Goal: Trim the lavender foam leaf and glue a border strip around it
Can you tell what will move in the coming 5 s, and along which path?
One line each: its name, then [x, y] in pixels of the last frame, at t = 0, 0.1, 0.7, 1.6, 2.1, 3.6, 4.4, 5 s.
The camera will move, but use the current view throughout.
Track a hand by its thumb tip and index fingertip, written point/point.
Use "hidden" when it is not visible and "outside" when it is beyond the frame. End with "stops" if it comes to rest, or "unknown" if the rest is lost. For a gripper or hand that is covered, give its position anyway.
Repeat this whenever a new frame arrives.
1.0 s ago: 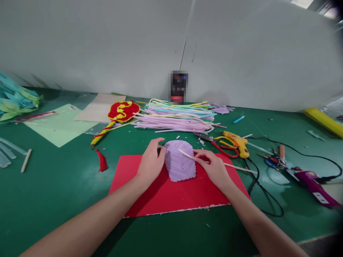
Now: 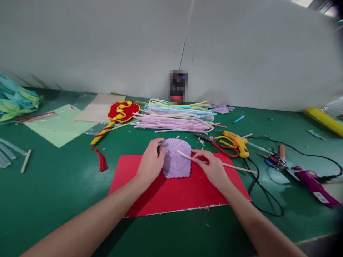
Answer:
cream pipe cleaner strip: [217, 163] [217, 163] [219, 163] [217, 170] [219, 172] [220, 174] stops
yellow hot glue gun: [238, 142] [238, 142] [238, 142] [238, 142] [238, 142] hidden [221, 155] [209, 155]
left hand: [163, 147]/[165, 140] [163, 147]/[165, 140] [163, 147]/[165, 140] [183, 170]/[185, 174] [184, 177]/[185, 176] stops
right hand: [194, 158]/[193, 159] [194, 158]/[193, 159] [198, 156]/[197, 157] [202, 173]/[197, 176] [201, 174]/[197, 177] unknown

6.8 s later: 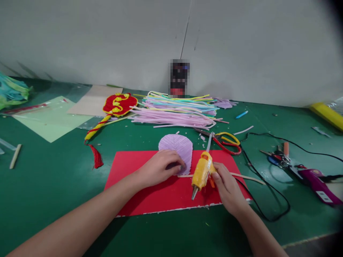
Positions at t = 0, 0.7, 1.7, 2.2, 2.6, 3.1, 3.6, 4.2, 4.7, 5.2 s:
lavender leaf-shaped piece: [176, 153] [175, 153] [180, 149] [172, 142] stops
yellow hot glue gun: [204, 170] [207, 162] [195, 162] [224, 156] [219, 156] [216, 156] [216, 156] [216, 156] [219, 156] [222, 155]
left hand: [182, 168]/[186, 170] [165, 144]/[168, 143] [173, 146]/[182, 148] [166, 144]/[168, 139] [168, 146]/[171, 140] [170, 146]/[175, 141] [170, 146]/[174, 141] [170, 147]/[173, 143] stops
right hand: [212, 172]/[207, 168] [215, 167]/[209, 164] [205, 166]/[202, 162] [211, 166]/[224, 159] [207, 165]/[218, 161] [209, 166]/[215, 162] [210, 165]/[216, 166] [212, 165]/[217, 168] [214, 165]/[220, 169] [216, 164]/[221, 169]

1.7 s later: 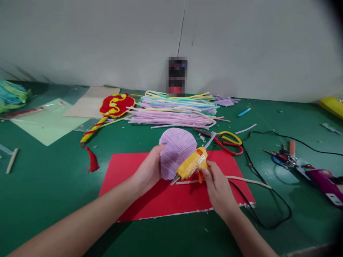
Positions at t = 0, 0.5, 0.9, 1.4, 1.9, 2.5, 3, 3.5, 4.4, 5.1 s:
lavender leaf-shaped piece: [177, 151] [169, 144] stops
yellow hot glue gun: [194, 163] [223, 157] [218, 158] [215, 158] [214, 158] [215, 158] [218, 158] [221, 157] [224, 156] [225, 155]
left hand: [170, 148]/[179, 150] [162, 146]/[166, 141] [164, 148]/[168, 141] [166, 148]/[172, 142] [166, 148]/[172, 142] [167, 149]/[170, 145] [166, 149]/[170, 145] [167, 149]/[170, 146] [167, 150]/[172, 142] [168, 150]/[173, 141]
right hand: [204, 169]/[201, 164] [210, 168]/[224, 161] [205, 168]/[218, 163] [208, 168]/[215, 164] [209, 167]/[216, 168] [211, 168]/[216, 170] [214, 167]/[219, 172] [216, 167]/[221, 171] [219, 166]/[223, 172] [220, 165]/[223, 170]

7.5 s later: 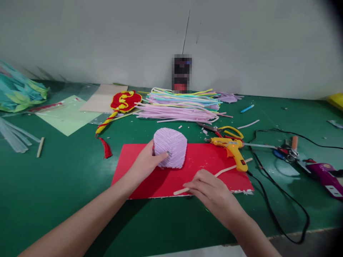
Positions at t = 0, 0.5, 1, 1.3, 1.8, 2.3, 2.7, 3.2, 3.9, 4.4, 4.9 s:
cream pipe cleaner strip: [215, 176] [209, 177] [205, 179] [206, 178] [214, 141] [217, 166] [221, 166] [222, 166] [222, 165] [222, 166] [225, 169]
left hand: [170, 152]/[166, 140] [166, 154]/[170, 153] [173, 163]/[182, 161] [172, 163]/[181, 161] [171, 163]/[181, 161] [172, 162]/[181, 162] [173, 164]/[179, 165] [173, 166]/[179, 168] [176, 167]/[179, 167] stops
right hand: [190, 187]/[183, 189] [194, 186]/[188, 180] [195, 184]/[194, 186] [199, 176]/[199, 181] [211, 137]/[211, 140] [206, 168]/[203, 170] stops

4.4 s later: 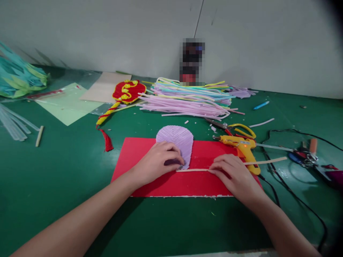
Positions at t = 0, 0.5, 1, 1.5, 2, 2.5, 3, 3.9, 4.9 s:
right hand: [213, 169]/[210, 170] [213, 170]/[211, 170] [213, 170]/[211, 171] [213, 171]/[211, 170] [212, 171]/[211, 170] [208, 172]/[208, 168] [186, 174]/[188, 174] [186, 172]/[187, 174] [187, 172]/[189, 177]

